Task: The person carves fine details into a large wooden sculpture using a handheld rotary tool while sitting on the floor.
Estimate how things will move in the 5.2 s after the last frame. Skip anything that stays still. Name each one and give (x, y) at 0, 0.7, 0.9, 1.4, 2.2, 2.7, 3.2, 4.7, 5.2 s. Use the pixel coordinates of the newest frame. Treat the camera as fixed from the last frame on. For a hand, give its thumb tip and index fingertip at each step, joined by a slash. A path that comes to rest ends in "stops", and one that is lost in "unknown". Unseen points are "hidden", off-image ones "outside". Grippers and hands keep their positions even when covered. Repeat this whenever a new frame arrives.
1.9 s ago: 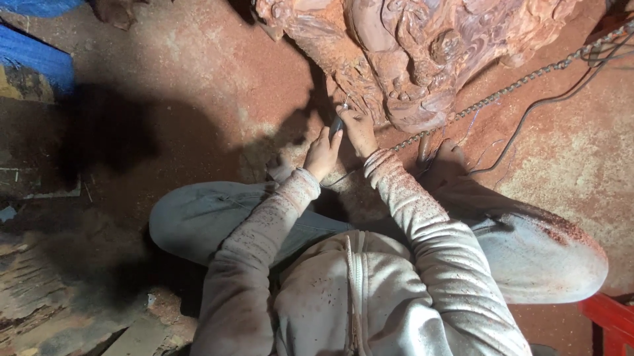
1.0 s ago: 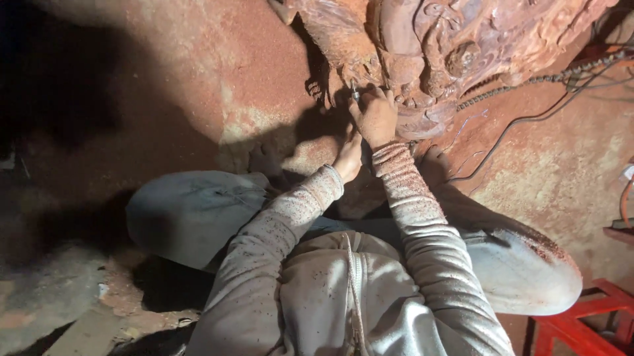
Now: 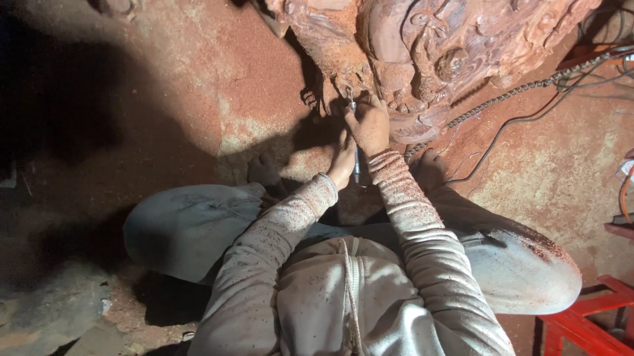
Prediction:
left hand: (353, 136)/(348, 129) (349, 129)/(347, 122) stops

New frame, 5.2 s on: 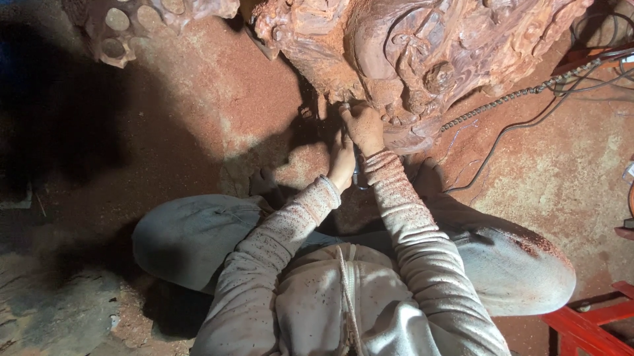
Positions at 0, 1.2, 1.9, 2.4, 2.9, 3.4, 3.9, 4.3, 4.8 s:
handheld rotary carving tool: (352, 138) (350, 136) (350, 138) (352, 141) (354, 141) (346, 135) (351, 137) (347, 125) (350, 123)

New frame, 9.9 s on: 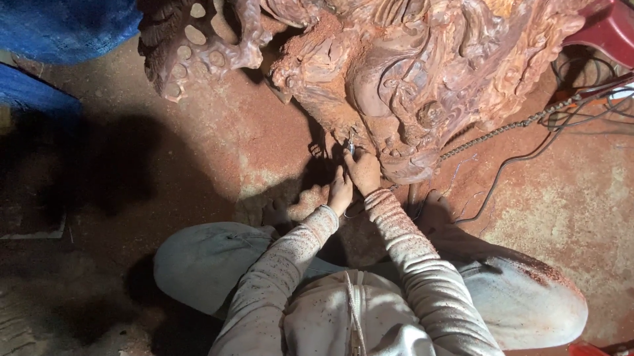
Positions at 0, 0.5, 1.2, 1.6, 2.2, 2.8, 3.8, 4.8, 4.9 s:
handheld rotary carving tool: (350, 156) (347, 161) (352, 156) (358, 146) stops
left hand: (347, 173)/(342, 164) (346, 178)/(341, 170) (348, 175)/(344, 164) (354, 171)/(350, 150) (355, 168)/(353, 149) stops
right hand: (345, 150)/(353, 159) (344, 154)/(351, 161) (350, 147)/(355, 159) (355, 140)/(360, 154) (357, 140)/(360, 151) (357, 141)/(360, 152) (357, 139)/(358, 150) stops

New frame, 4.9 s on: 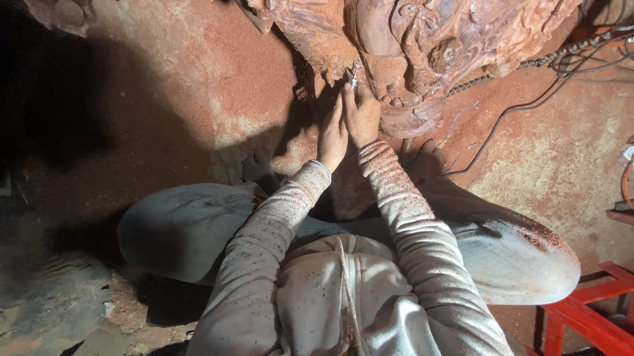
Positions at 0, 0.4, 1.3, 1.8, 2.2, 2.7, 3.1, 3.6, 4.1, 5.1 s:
left hand: (350, 118)/(345, 94) (347, 117)/(341, 93) (348, 118)/(340, 95) (345, 116)/(339, 92) (343, 117)/(337, 91) (349, 113)/(342, 86) (350, 114)/(346, 88) (345, 114)/(340, 88) (343, 114)/(339, 90) (342, 106)/(338, 80)

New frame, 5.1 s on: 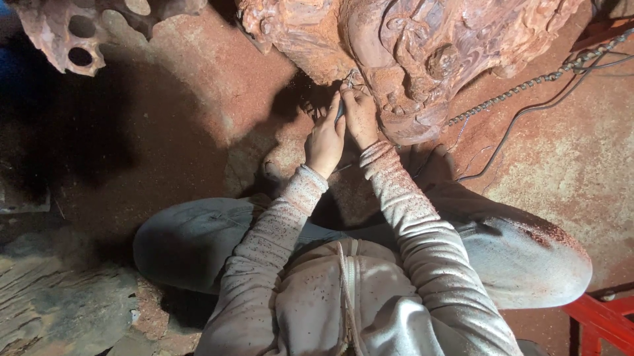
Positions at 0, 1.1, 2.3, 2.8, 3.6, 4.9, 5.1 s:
handheld rotary carving tool: (342, 104) (346, 115) (355, 135) (351, 132) (345, 112) stops
left hand: (344, 119)/(338, 95) (342, 142)/(336, 119) (352, 158)/(349, 136) (348, 150)/(344, 129) (342, 129)/(340, 108) stops
right hand: (343, 88)/(340, 107) (340, 110)/(345, 121) (351, 130)/(357, 146) (342, 124)/(351, 136) (343, 105)/(342, 119) stops

